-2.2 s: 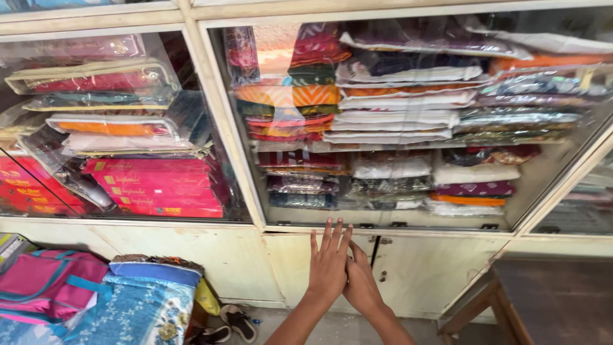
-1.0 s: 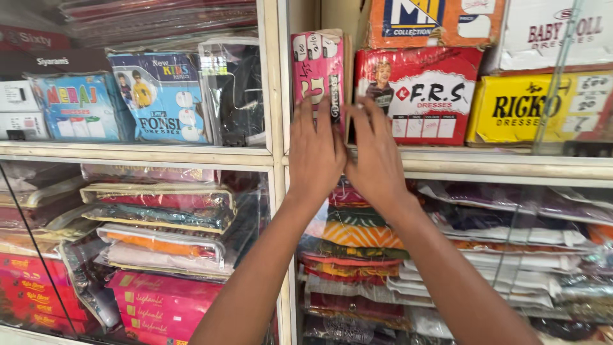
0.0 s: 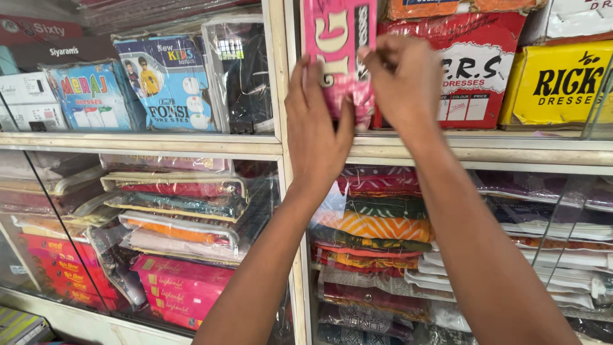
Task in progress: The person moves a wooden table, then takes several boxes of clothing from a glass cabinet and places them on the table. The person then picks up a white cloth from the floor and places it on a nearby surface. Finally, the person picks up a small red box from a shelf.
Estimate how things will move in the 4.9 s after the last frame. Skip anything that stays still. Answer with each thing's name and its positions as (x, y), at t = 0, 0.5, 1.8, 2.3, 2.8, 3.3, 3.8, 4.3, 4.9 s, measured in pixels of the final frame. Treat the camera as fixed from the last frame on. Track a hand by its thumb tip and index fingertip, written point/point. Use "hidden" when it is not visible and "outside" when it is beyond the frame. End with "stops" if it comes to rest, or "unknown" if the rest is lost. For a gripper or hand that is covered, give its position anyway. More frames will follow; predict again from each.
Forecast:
pink TG Dresses box: (340, 53) (338, 100) outside hidden hidden outside outside outside outside
left hand: (342, 100)/(311, 65) (289, 138)/(324, 117) outside unknown
right hand: (362, 52)/(369, 54) (372, 141)/(381, 137) unknown

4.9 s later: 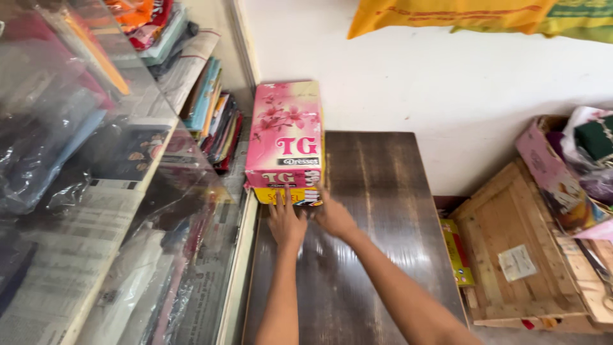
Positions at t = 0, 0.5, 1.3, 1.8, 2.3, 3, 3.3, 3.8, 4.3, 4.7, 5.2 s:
left hand: (300, 211)/(281, 185) (350, 260)/(322, 235) outside unknown
right hand: (315, 215)/(319, 181) (357, 278)/(353, 256) outside unknown

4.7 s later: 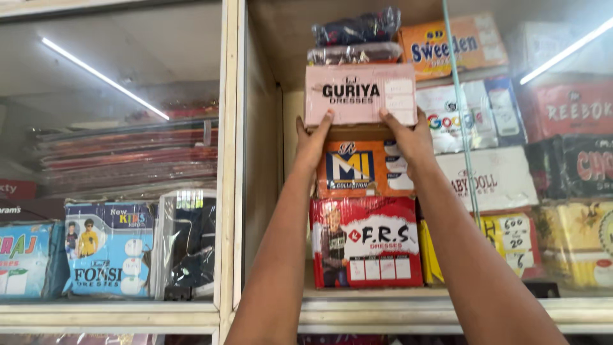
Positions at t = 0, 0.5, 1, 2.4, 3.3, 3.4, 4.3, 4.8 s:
pale pink Guriya box topped with clothing packets: (360, 91) (375, 71) (392, 71) hidden hidden hidden hidden hidden
left hand: (329, 112)/(302, 116) (333, 84)/(302, 96) (342, 62)/(302, 68) unknown
right hand: (383, 111)/(410, 104) (400, 92)/(417, 93) (417, 82)/(405, 93) unknown

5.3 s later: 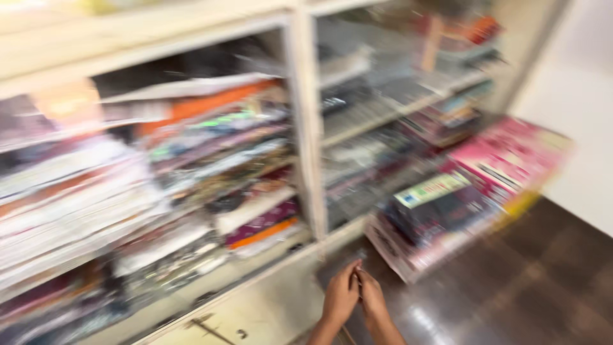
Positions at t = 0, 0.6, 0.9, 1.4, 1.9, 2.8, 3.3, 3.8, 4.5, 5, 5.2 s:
left hand: (356, 274)/(360, 259) (87, 236)/(78, 198) outside outside outside unknown
right hand: (359, 267)/(348, 267) (115, 192)/(103, 189) outside outside outside unknown

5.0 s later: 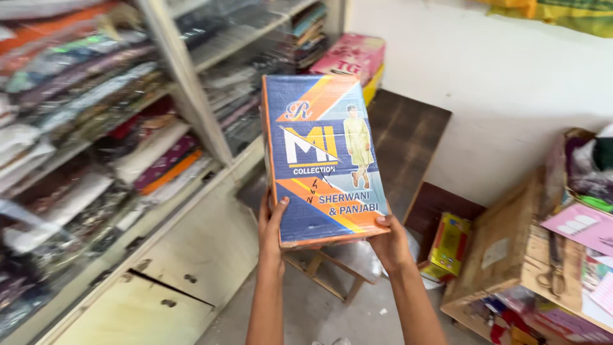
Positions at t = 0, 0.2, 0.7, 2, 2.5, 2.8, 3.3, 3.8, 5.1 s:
orange and blue MI Collection box: (324, 161) (359, 191) (377, 176) (392, 93) (390, 102) stops
left hand: (284, 200)/(272, 188) (321, 199)/(320, 197) (324, 177)/(339, 184) (375, 117)/(355, 127) (373, 131)/(357, 135) (355, 165)/(350, 165) (253, 158)/(232, 148) outside unknown
right hand: (379, 220)/(365, 198) (401, 227)/(384, 223) (406, 212)/(399, 210) (407, 120)/(405, 127) (392, 132)/(397, 137) (358, 162)/(356, 162) (261, 156)/(253, 156) outside outside

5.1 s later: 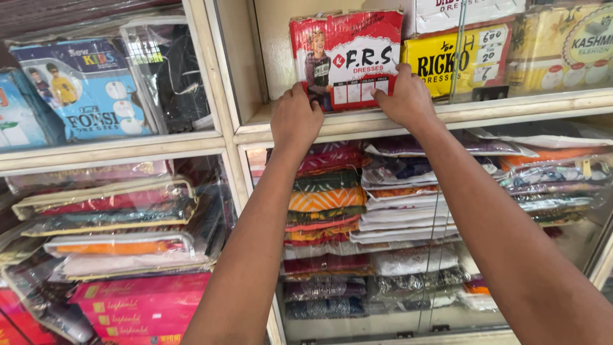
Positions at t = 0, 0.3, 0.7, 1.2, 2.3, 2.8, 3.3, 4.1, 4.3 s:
red and white F.R.S Dresses box: (348, 60) (347, 60) (345, 59) (322, 59) (367, 133) (438, 242) outside outside outside
left hand: (314, 103)/(300, 89) (323, 106)/(295, 97) (325, 102)/(304, 103) (315, 87)/(287, 97) (224, 115)/(266, 104) (318, 274)/(327, 230) outside/(610, 343) outside outside
right hand: (375, 91)/(401, 67) (368, 86)/(402, 68) (361, 83)/(398, 78) (360, 72)/(380, 61) (476, 125)/(415, 110) (533, 293)/(489, 267) outside unknown

